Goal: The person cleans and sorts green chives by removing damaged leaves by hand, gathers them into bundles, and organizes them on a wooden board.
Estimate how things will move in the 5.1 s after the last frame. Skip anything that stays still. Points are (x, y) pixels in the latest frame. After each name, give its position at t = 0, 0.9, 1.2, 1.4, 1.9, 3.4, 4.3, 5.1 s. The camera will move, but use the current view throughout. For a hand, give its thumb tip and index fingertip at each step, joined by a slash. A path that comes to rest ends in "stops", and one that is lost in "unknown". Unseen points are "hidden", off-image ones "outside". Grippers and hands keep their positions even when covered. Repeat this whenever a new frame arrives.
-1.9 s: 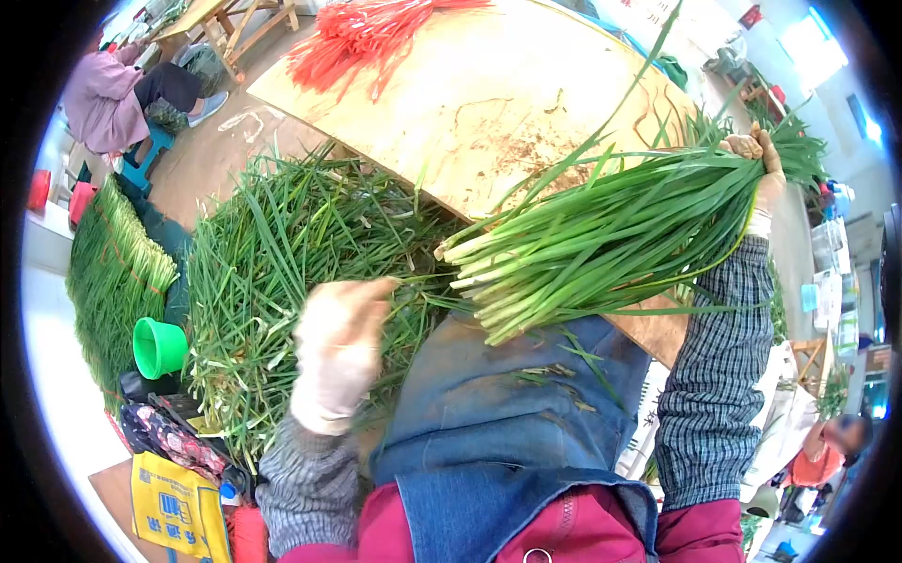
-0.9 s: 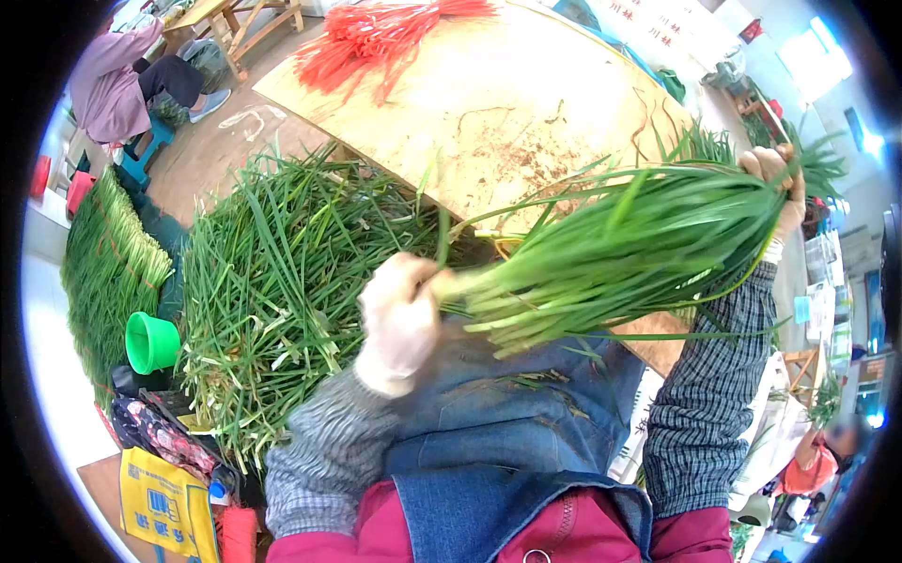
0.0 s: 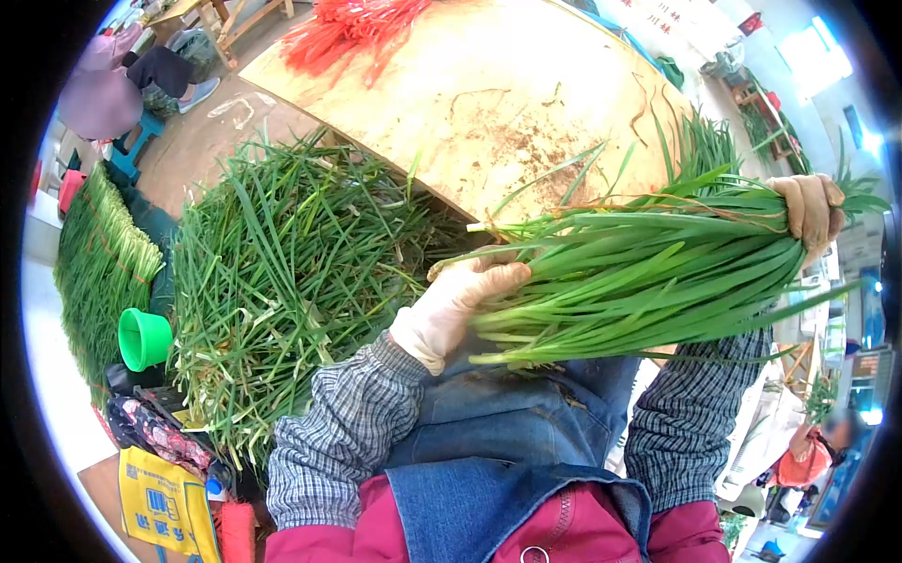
large bunch of green chives: (655, 274) (613, 314) (623, 300) (632, 295) (639, 282) (652, 262) (666, 262) (655, 269)
single chive stalk with splayed leaves: (543, 225) (477, 234) (518, 215) (521, 213) (467, 243) (430, 94) stops
left hand: (526, 270)/(536, 262) (332, 326)/(330, 318) (242, 344)/(230, 329) (397, 264)/(405, 240) (346, 257)/(347, 256) (258, 327)/(254, 312) (594, 248)/(590, 223) (430, 275)/(432, 246)
right hand: (841, 213)/(837, 207) (875, 263)/(872, 247) (859, 259)/(858, 244) (854, 261)/(856, 237) (840, 238)/(840, 215) (814, 194)/(808, 179) (812, 202)/(809, 187) (809, 201)/(807, 182)

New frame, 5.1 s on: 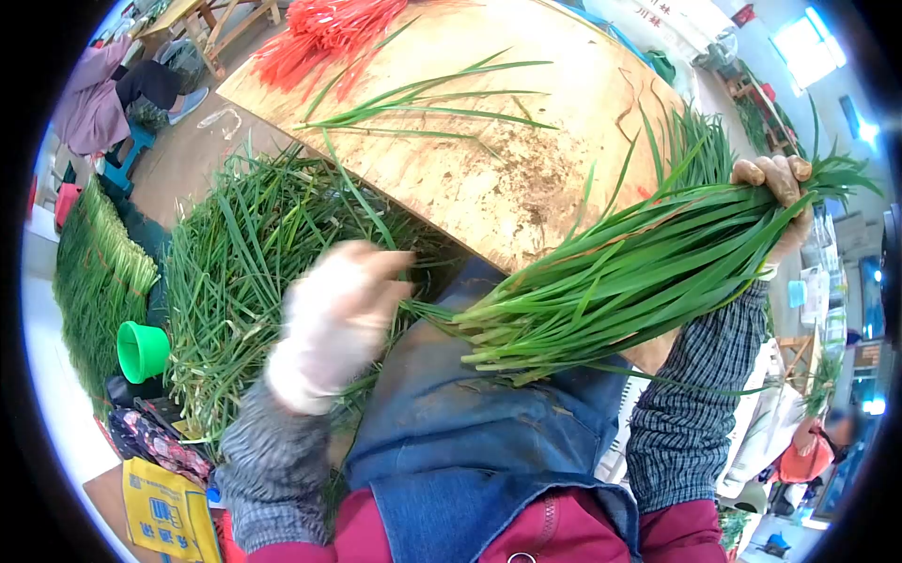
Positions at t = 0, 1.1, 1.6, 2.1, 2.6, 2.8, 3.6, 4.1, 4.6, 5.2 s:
large bunch of green chives: (641, 274) (626, 274) (615, 282) (624, 280) (623, 279) (617, 278) (563, 219) (511, 175) (489, 182) (502, 176)
left hand: (402, 289)/(401, 260) (444, 354)/(440, 344) (399, 359)/(400, 354) (492, 321)/(486, 309) (505, 319)/(501, 306) (491, 317)/(488, 308) (477, 342)/(462, 252) (362, 205)/(362, 194) (396, 255)/(444, 207) (421, 262)/(434, 243)
right hand: (808, 196)/(805, 175) (783, 177)/(775, 152) (768, 177)/(761, 156) (764, 186)/(764, 178) (770, 189)/(768, 176) (773, 184)/(768, 165) (678, 124)/(669, 117) (620, 71)/(614, 77) (610, 98)/(609, 98) (621, 87)/(621, 92)

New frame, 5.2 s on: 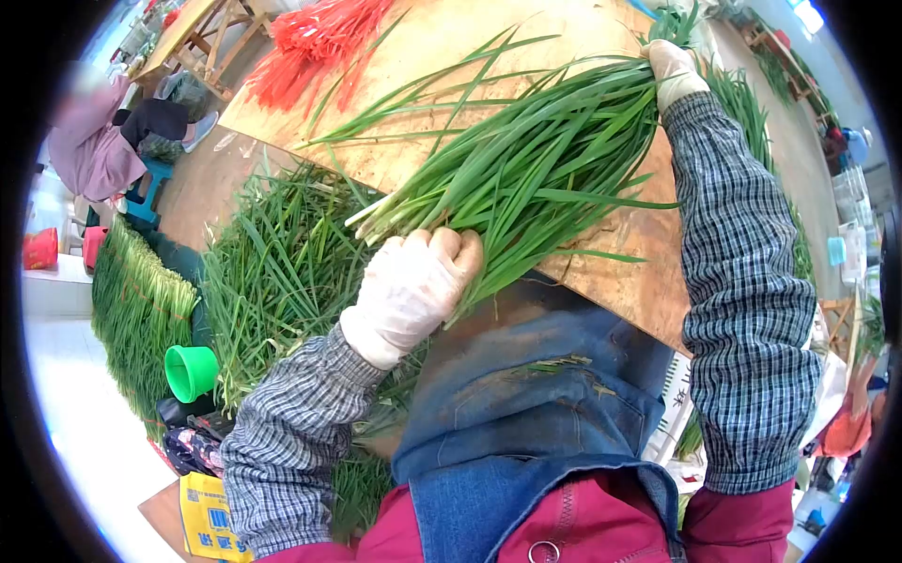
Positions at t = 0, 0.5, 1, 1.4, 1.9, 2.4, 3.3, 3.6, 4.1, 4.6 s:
large bunch of green chives: (524, 162) (508, 174) (515, 166) (502, 174) (502, 180) (503, 174) (497, 173) stops
left hand: (448, 267)/(460, 246) (258, 408)/(258, 408) (446, 298)/(449, 276) (436, 355)/(431, 336) (392, 406)/(382, 391) (589, 313)/(589, 315) (534, 302)/(518, 279) (554, 285)/(565, 288) (511, 333)/(485, 291) (586, 309)/(590, 310)
right hand: (636, 50)/(637, 55) (629, 53)/(631, 58) (640, 72)/(638, 71) (633, 63)/(630, 69) (631, 66)/(636, 72) (637, 67)/(640, 71) (636, 58)/(638, 66) (645, 50)/(645, 56) (640, 62)/(648, 58) (634, 61)/(635, 58)

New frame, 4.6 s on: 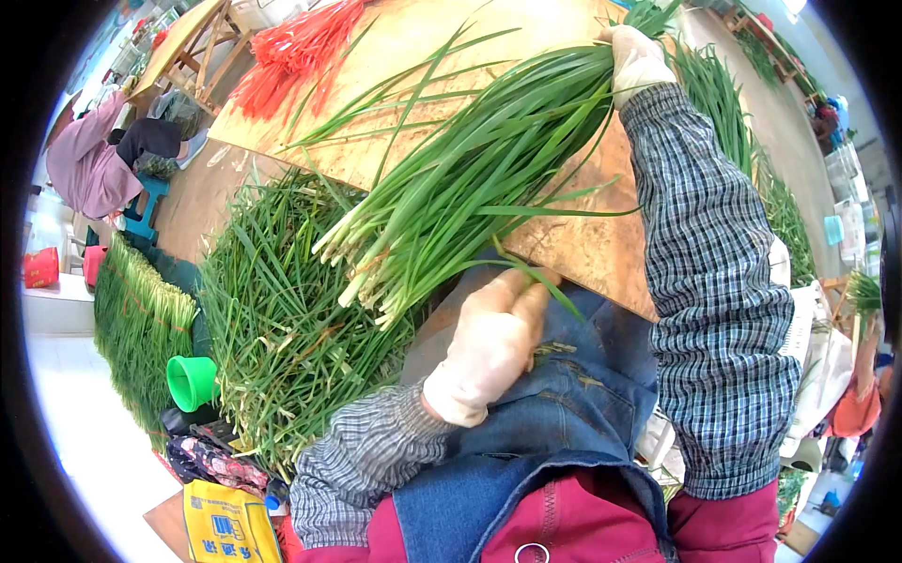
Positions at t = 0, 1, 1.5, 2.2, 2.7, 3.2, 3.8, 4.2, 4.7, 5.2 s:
large bunch of green chives: (472, 166) (443, 166) stops
small handful of chive stalks: hidden hidden (450, 267) (510, 267) (497, 270) (479, 268) (541, 291) (537, 276) (472, 254) (465, 255)
single damaged chive leaf: hidden hidden hidden hidden (531, 275) (551, 282) (508, 302) (486, 338) (424, 387) hidden
left hand: (547, 283)/(554, 286) (233, 416)/(219, 404) (395, 338)/(389, 316) (482, 356)/(463, 343) (500, 294)/(491, 297) (487, 285)/(476, 290) (405, 362)/(406, 350) (418, 384)/(420, 363) (375, 407)/(381, 407) (307, 405)/(304, 390)
right hand: (591, 41)/(594, 39) (450, 320)/(450, 323) (425, 289)/(421, 293) (497, 326)/(489, 322) (500, 334)/(499, 340) (529, 342)/(526, 345) (530, 330)/(513, 324) (517, 302)/(490, 305) (420, 272)/(428, 288) (428, 275)/(426, 283)

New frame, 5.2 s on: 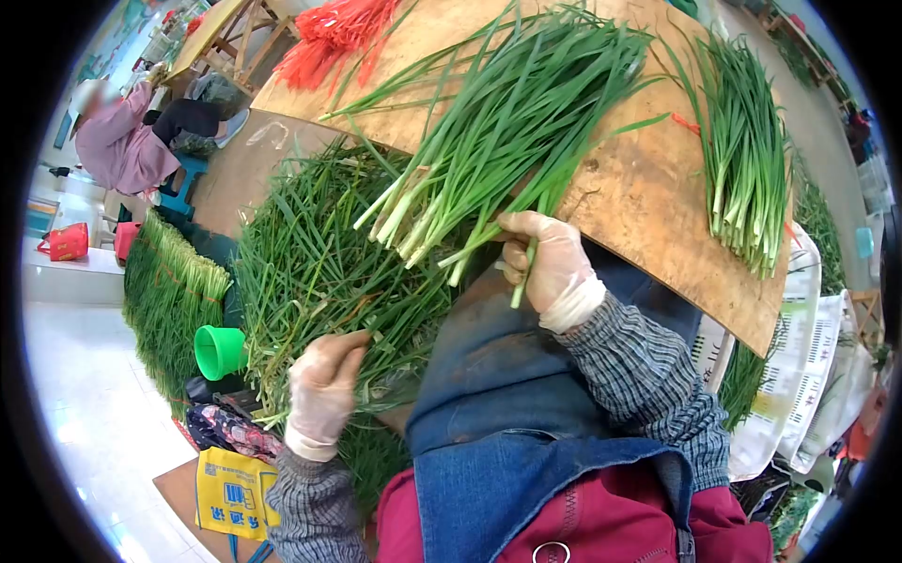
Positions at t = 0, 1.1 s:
small handful of chive stalks: (545, 200) (579, 215)
left hand: (361, 354)/(360, 336) (385, 291)/(385, 278)
right hand: (508, 218)/(505, 225) (560, 242)/(535, 237)

